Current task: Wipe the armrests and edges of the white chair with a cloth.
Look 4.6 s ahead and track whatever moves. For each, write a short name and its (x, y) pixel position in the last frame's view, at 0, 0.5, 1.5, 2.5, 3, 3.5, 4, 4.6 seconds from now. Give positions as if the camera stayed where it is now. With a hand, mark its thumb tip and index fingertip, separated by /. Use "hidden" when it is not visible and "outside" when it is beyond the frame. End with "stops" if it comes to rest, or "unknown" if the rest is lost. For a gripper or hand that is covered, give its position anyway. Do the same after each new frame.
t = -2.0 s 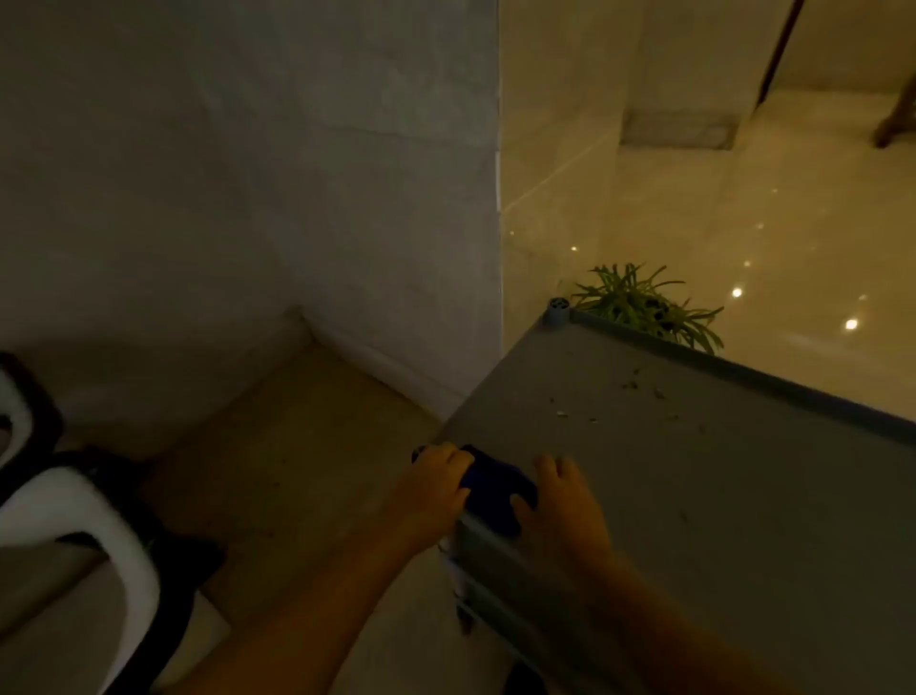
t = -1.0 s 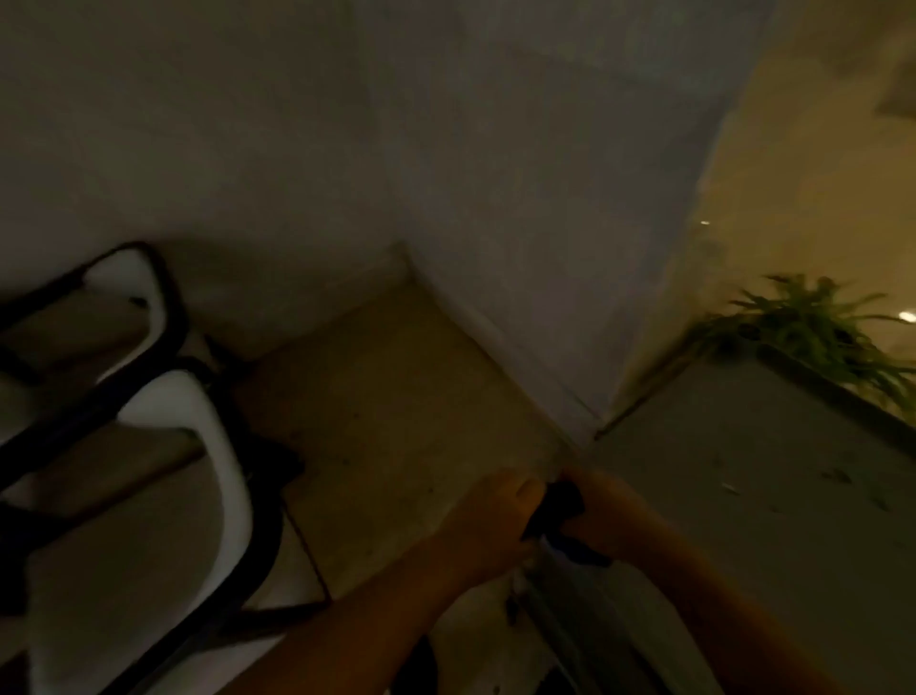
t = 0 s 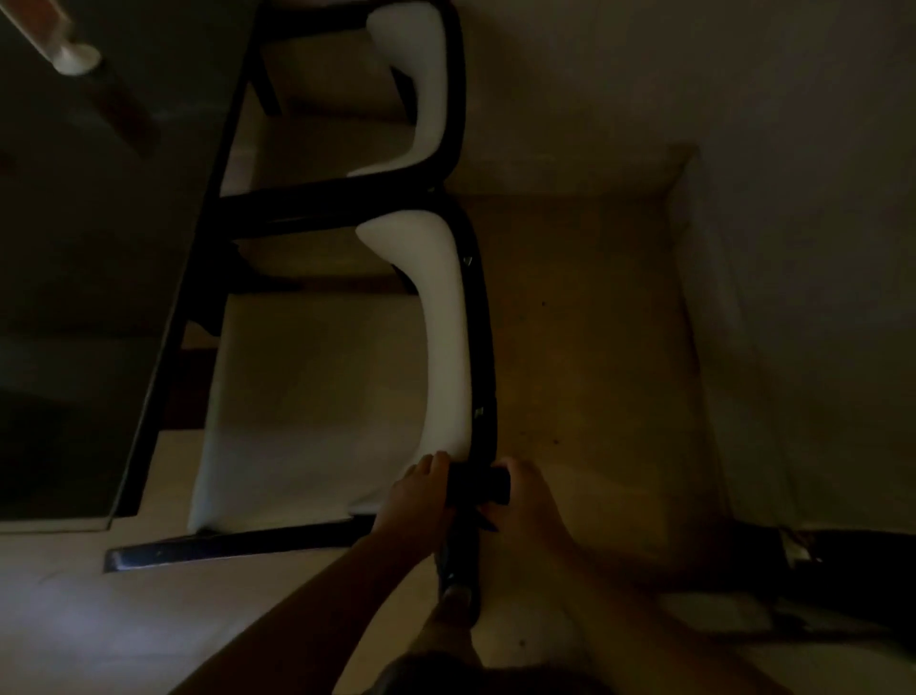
dark blue cloth: (477, 486) (479, 470) (442, 178) (473, 346) (468, 467) (470, 487) (503, 392) (526, 197)
left hand: (457, 500)/(450, 471) (466, 473)/(458, 455) (431, 184)/(425, 181) (455, 355)/(459, 348) (453, 492)/(455, 474) (451, 502)/(450, 476) (487, 392)/(479, 387) (521, 203)/(514, 196)
right hand: (472, 494)/(488, 472) (478, 463)/(494, 448) (447, 183)/(456, 167) (479, 353)/(480, 331) (478, 498)/(477, 458) (480, 509)/(482, 473) (501, 388)/(515, 359) (520, 202)/(520, 190)

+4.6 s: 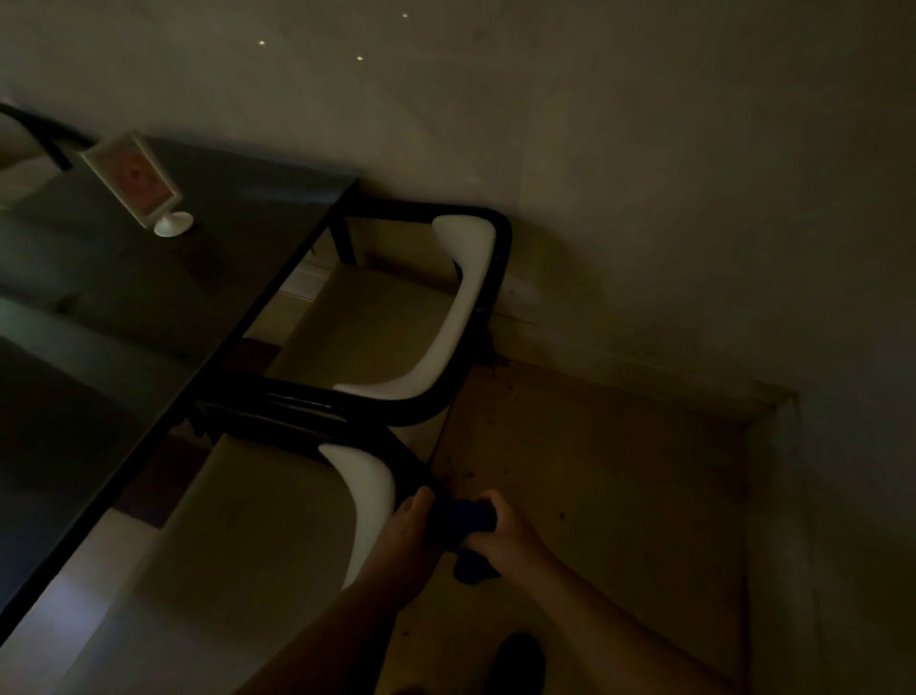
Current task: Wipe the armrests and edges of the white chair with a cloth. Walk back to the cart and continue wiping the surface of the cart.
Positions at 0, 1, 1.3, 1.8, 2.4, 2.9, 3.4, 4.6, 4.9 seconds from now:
dark blue cloth: (464, 529) (457, 362) (467, 339) (499, 266) (505, 211) (474, 328) (472, 362) outside outside
left hand: (451, 539)/(447, 525) (446, 364)/(443, 353) (459, 340)/(456, 337) (488, 264)/(486, 259) (495, 209)/(496, 205) (458, 327)/(466, 315) (459, 361)/(458, 354) outside outside
right hand: (453, 533)/(464, 510) (448, 361)/(466, 354) (461, 338)/(476, 334) (495, 268)/(502, 265) (508, 215)/(510, 209) (477, 331)/(485, 315) (471, 363)/(478, 359) outside outside

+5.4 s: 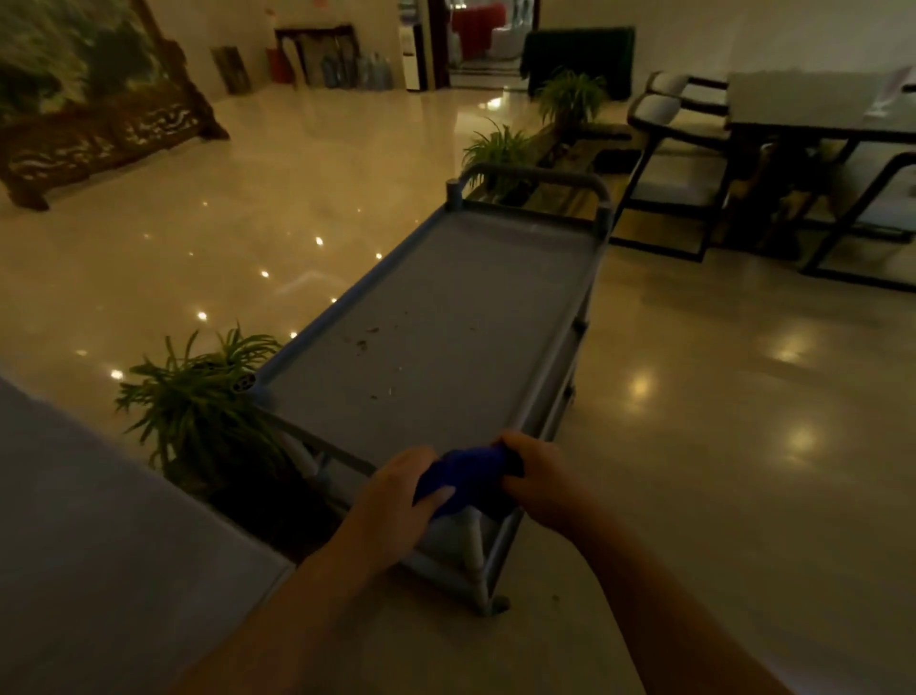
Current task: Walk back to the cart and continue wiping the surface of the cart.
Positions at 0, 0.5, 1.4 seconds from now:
dark blue cloth: (468, 477) (458, 410) (486, 434)
left hand: (452, 482)/(444, 465) (446, 417)/(435, 416) (477, 443)/(465, 438)
right hand: (498, 478)/(487, 465) (482, 407)/(473, 403) (493, 423)/(485, 413)

